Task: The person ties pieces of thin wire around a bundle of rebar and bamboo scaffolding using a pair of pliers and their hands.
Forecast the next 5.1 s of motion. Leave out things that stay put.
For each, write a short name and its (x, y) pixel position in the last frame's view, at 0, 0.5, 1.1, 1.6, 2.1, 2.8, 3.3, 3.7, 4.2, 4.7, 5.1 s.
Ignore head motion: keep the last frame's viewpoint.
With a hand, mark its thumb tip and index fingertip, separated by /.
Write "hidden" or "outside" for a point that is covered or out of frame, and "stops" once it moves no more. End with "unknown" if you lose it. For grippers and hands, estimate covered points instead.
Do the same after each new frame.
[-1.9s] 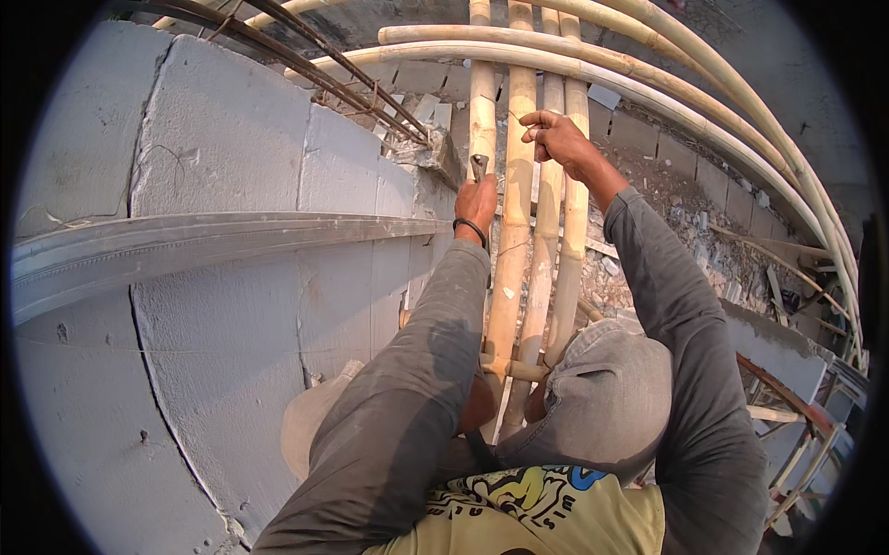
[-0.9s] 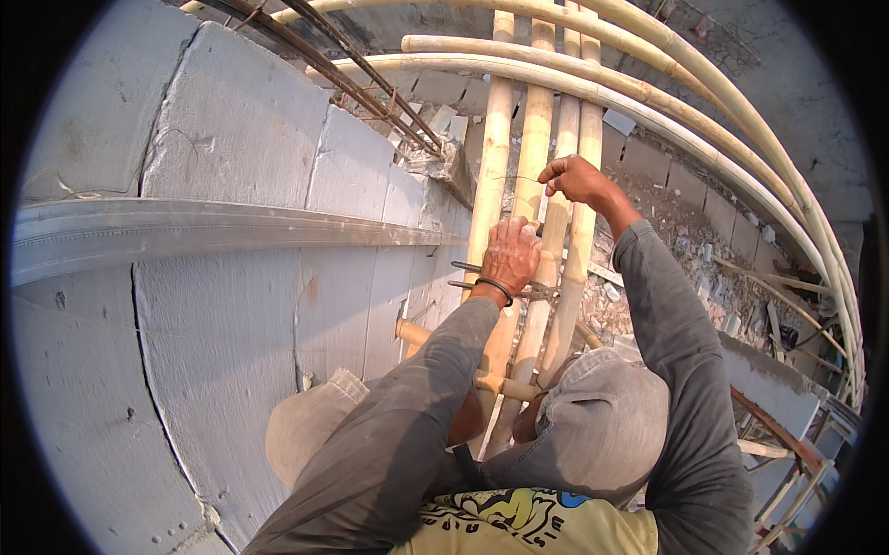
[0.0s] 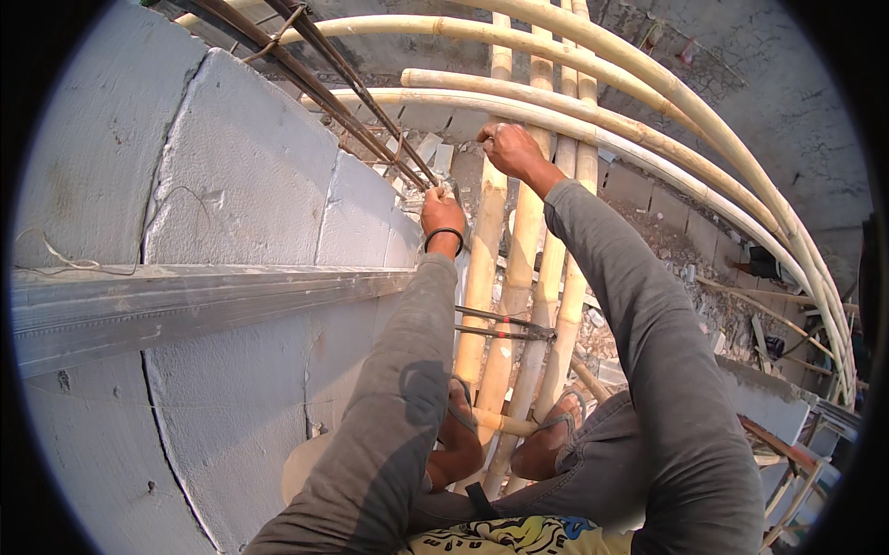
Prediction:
piece of thin tie wire: (476, 142) (449, 139) (423, 69) (403, 82) (411, 127) (419, 129) (423, 134) (417, 139) (420, 140) (418, 140) (420, 130)
left hand: (448, 193)/(437, 190) (436, 211)/(428, 210) (430, 173)/(427, 166) (410, 158)/(416, 155) (403, 160)/(409, 152) (411, 145)/(413, 145) (413, 136)/(420, 133) (419, 142)/(422, 141) (428, 143)/(429, 142) (411, 137)/(417, 130) (417, 141)/(419, 140)
right hand: (490, 144)/(482, 141) (462, 140)/(457, 135) (465, 62)/(453, 61) (415, 62)/(400, 65) (409, 96)/(396, 106) (438, 118)/(426, 116) (436, 140)/(436, 132) (429, 137)/(431, 133) (419, 126)/(421, 123) (428, 142)/(427, 136) (440, 126)/(434, 123)

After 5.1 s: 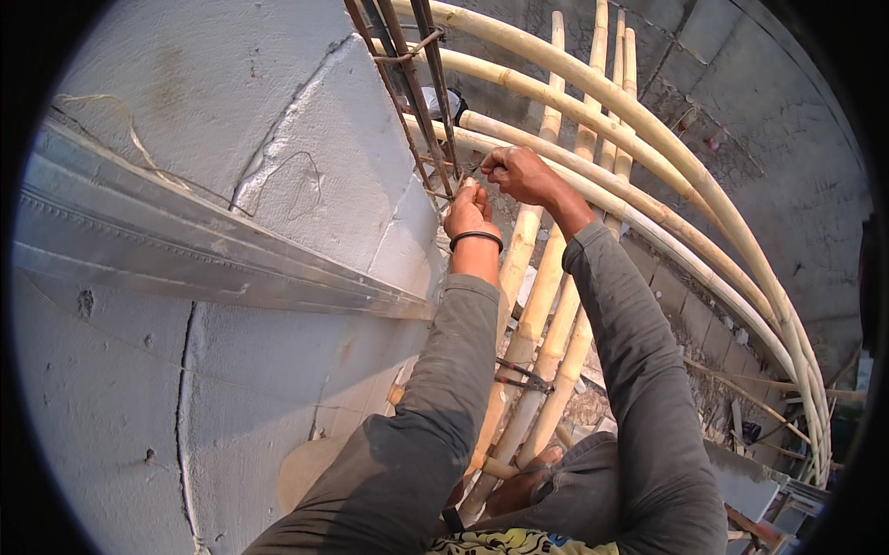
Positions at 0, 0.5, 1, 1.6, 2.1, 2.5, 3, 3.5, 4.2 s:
piece of thin tie wire: (471, 172) (470, 167) (474, 184) (467, 178) (465, 178) (462, 180) (503, 148) (481, 171) (481, 171)
left hand: (468, 182)/(469, 182) (470, 178)/(470, 177) (466, 180)/(470, 177) (462, 176)/(467, 174) (475, 180)/(478, 175) (472, 183)/(475, 187) (500, 164)/(493, 162) (466, 222)/(466, 217) (524, 353)/(525, 332)
right hand: (495, 174)/(488, 170) (494, 162)/(483, 157) (491, 194)/(488, 190) (479, 184)/(473, 174) (479, 176)/(480, 171) (480, 175)/(478, 167) (476, 171)/(480, 171) (503, 269)/(510, 268) (528, 367)/(523, 361)

